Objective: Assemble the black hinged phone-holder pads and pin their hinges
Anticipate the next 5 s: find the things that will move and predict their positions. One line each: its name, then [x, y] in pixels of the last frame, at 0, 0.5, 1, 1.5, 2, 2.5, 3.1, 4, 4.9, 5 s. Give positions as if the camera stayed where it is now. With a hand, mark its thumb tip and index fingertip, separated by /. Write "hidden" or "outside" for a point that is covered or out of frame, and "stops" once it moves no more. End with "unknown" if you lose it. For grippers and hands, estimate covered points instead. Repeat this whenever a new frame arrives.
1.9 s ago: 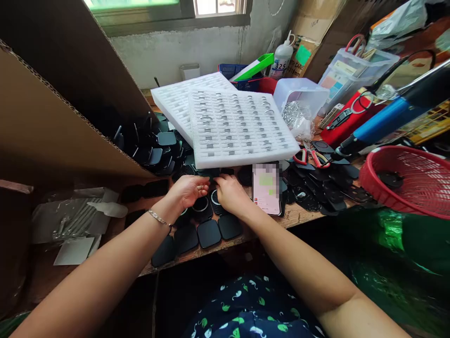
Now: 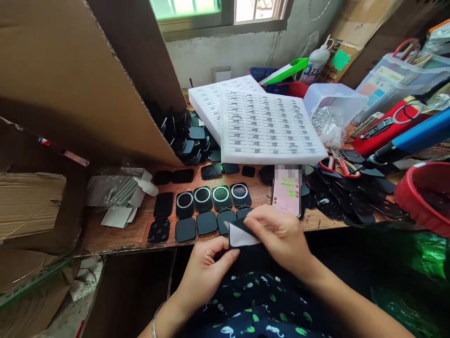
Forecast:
pad backing sheet: [242, 235] [206, 203] [215, 203] [218, 239] [265, 253] hidden hidden hidden hidden hidden
black adhesive pad with ring: hidden [214, 206] [225, 200] [245, 205] [267, 210] [262, 200] [240, 191] stops
black adhesive pad with ring: hidden [190, 269] [208, 267] hidden hidden hidden hidden hidden hidden hidden
left hand: [243, 252]/[239, 262] [210, 214]/[205, 225] [220, 218]/[224, 225] [238, 252]/[239, 255] [246, 262]/[245, 273] [247, 258]/[253, 251] [245, 229]/[253, 216] [244, 227]/[253, 216] stops
right hand: [249, 216]/[247, 223] [191, 302]/[183, 272] [224, 261]/[221, 225] [242, 246]/[236, 253] [287, 213]/[280, 204] [272, 198]/[271, 184] [242, 186]/[235, 181] stops

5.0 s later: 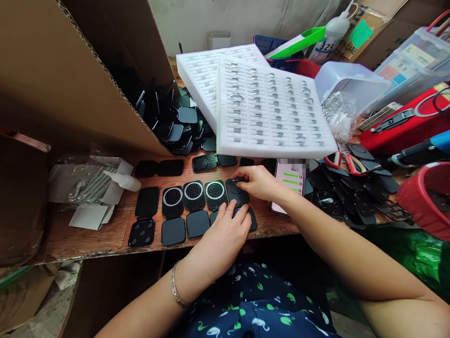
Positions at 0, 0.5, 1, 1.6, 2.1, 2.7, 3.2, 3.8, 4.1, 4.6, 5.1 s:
black adhesive pad with ring: [237, 191] [234, 191] [236, 191] [237, 200] stops
black adhesive pad with ring: hidden hidden hidden hidden [219, 264] [227, 222] [231, 195] [215, 194] stops
left hand: [239, 227]/[248, 216] [240, 228]/[250, 215] [240, 226]/[249, 216] [246, 230]/[249, 219] [214, 211]/[225, 211] [233, 239]/[234, 226] [223, 240]/[233, 223] [223, 234]/[230, 221] stops
right hand: [240, 184]/[230, 180] [242, 184]/[232, 184] [243, 182]/[234, 173] [273, 186]/[258, 168] [241, 252]/[232, 241] [232, 315]/[219, 313] [237, 187]/[241, 187] [216, 185]/[220, 185] stops

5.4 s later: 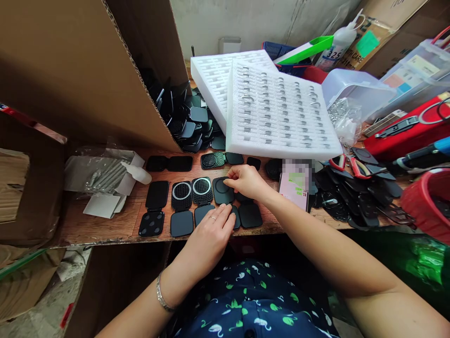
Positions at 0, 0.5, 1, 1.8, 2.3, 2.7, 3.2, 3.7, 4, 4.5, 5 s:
white foam tray of metal hinges: [279, 110] [279, 110] [279, 110] [279, 110] [279, 110] [279, 110] [279, 110] [279, 110] [279, 110] [279, 110] [288, 113]
left hand: [229, 228]/[235, 216] [227, 227]/[235, 216] [228, 226]/[236, 215] [227, 228]/[233, 209] [227, 234]/[232, 218] [214, 229]/[220, 217] [227, 170]/[230, 167] [217, 160]/[220, 159] [212, 179]/[213, 176] [188, 200]/[192, 194] [254, 154]/[257, 153]
right hand: [226, 182]/[229, 184] [228, 184]/[230, 184] [227, 183]/[228, 186] [225, 193]/[218, 187] [296, 221]/[294, 214] [292, 218]/[292, 214] [291, 218]/[293, 212] [293, 217]/[294, 213] [292, 217]/[294, 213] [290, 218]/[293, 214] [294, 218]/[293, 211]

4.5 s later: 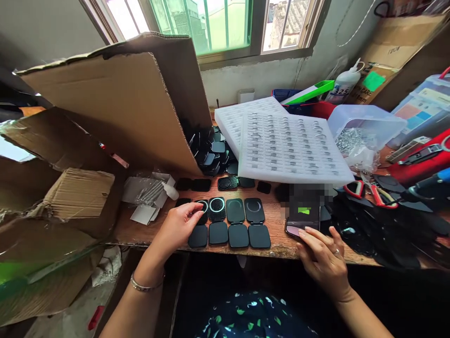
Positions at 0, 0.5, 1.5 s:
white foam tray of metal hinges: [290, 146] [289, 145] [294, 132]
left hand: [203, 212]/[207, 209] [259, 179]/[262, 178] [223, 178]/[228, 175]
right hand: [297, 241]/[298, 236] [300, 242]/[297, 233] [304, 225]/[299, 213]

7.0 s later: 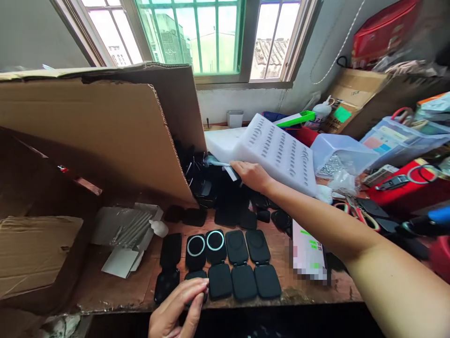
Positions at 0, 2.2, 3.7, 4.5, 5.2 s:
black adhesive pad with ring: hidden [366, 287] [215, 245] stops
left hand: [199, 300]/[210, 292] [279, 225]/[262, 201] [215, 304]/[228, 276] [222, 296]/[227, 276] [221, 294]/[225, 278]
right hand: [238, 171]/[229, 166] [401, 281]/[383, 278] [217, 236]/[218, 233] stops

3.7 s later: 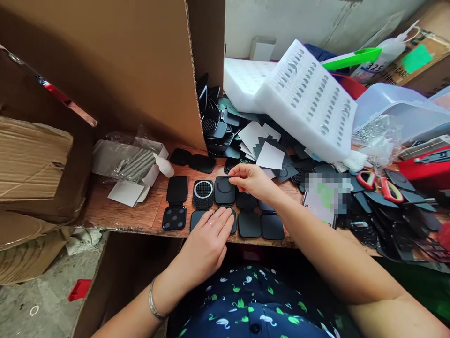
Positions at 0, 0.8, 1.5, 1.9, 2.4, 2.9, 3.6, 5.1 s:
backing sheet with black ring pad: hidden hidden hidden hidden hidden hidden [292, 236] [265, 244]
left hand: [220, 238]/[235, 218] [229, 232]/[234, 218] [226, 231]/[231, 220] [226, 231]/[231, 219] [226, 231]/[232, 219] [225, 230]/[232, 217] [291, 237]/[271, 240] [272, 267]/[273, 241]
right hand: [228, 181]/[229, 179] [228, 183]/[228, 181] [229, 183]/[226, 182] [231, 183]/[226, 183] [230, 181]/[226, 175] [260, 174]/[251, 159] [318, 224]/[307, 212] [300, 252]/[288, 236]

